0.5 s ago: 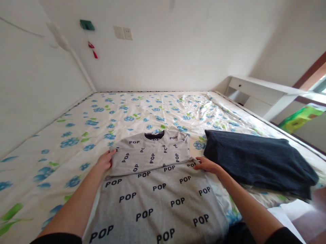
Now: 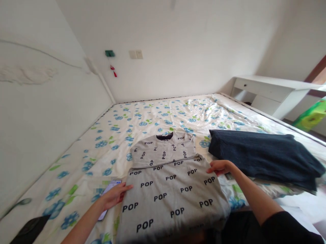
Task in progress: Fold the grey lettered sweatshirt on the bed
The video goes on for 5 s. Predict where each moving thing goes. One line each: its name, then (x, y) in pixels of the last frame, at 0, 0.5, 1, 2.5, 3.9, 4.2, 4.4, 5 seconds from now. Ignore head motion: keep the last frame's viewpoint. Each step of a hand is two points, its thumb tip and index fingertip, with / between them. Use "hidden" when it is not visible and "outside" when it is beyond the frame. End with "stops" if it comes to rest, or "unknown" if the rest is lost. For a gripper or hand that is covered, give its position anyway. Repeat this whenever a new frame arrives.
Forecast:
grey POP-lettered sweatshirt: (170, 178) (169, 190) (168, 189) (169, 184) (169, 178) (169, 176) (166, 169) (168, 179)
left hand: (134, 185)/(133, 185) (124, 236)/(126, 224) (123, 224)/(113, 227) (136, 211)/(137, 213) (139, 158)/(134, 159) (138, 147)/(137, 147) (134, 141)/(133, 138) (135, 164)/(136, 162)
right hand: (207, 176)/(207, 175) (219, 206)/(214, 197) (218, 193)/(222, 191) (202, 195)/(198, 192) (189, 147)/(190, 145) unknown

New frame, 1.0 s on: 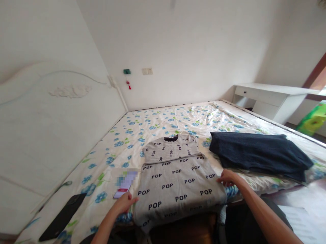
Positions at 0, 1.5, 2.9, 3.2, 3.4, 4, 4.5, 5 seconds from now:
grey POP-lettered sweatshirt: (175, 176) (175, 172) (175, 171) (175, 169) (173, 162) (175, 170) (174, 165) (176, 169)
left hand: (141, 199)/(134, 200) (151, 190)/(151, 194) (150, 154)/(147, 155) (150, 145)/(149, 145) (147, 139)/(146, 137) (149, 156)/(149, 156) (139, 174)/(141, 174) (148, 162)/(147, 159)
right hand: (217, 182)/(221, 181) (202, 181)/(200, 180) (192, 146)/(193, 144) unknown

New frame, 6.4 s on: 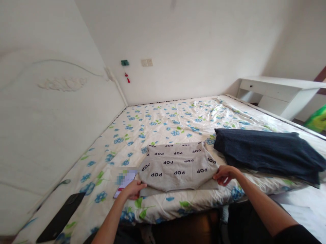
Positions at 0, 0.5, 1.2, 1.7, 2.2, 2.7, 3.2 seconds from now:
grey POP-lettered sweatshirt: (177, 167) (180, 170) (180, 170) (179, 173) (179, 173) (178, 170) (177, 170)
left hand: (149, 186)/(142, 188) (146, 206)/(140, 201) (147, 180)/(144, 180) (144, 181)/(140, 179) (150, 153)/(146, 157) (146, 151)/(144, 154) (167, 153)/(166, 146)
right hand: (212, 180)/(217, 180) (224, 184)/(225, 181) (211, 167)/(213, 166) (211, 168)/(215, 167) (204, 148)/(206, 150) (202, 143)/(204, 144) (174, 150)/(175, 144)

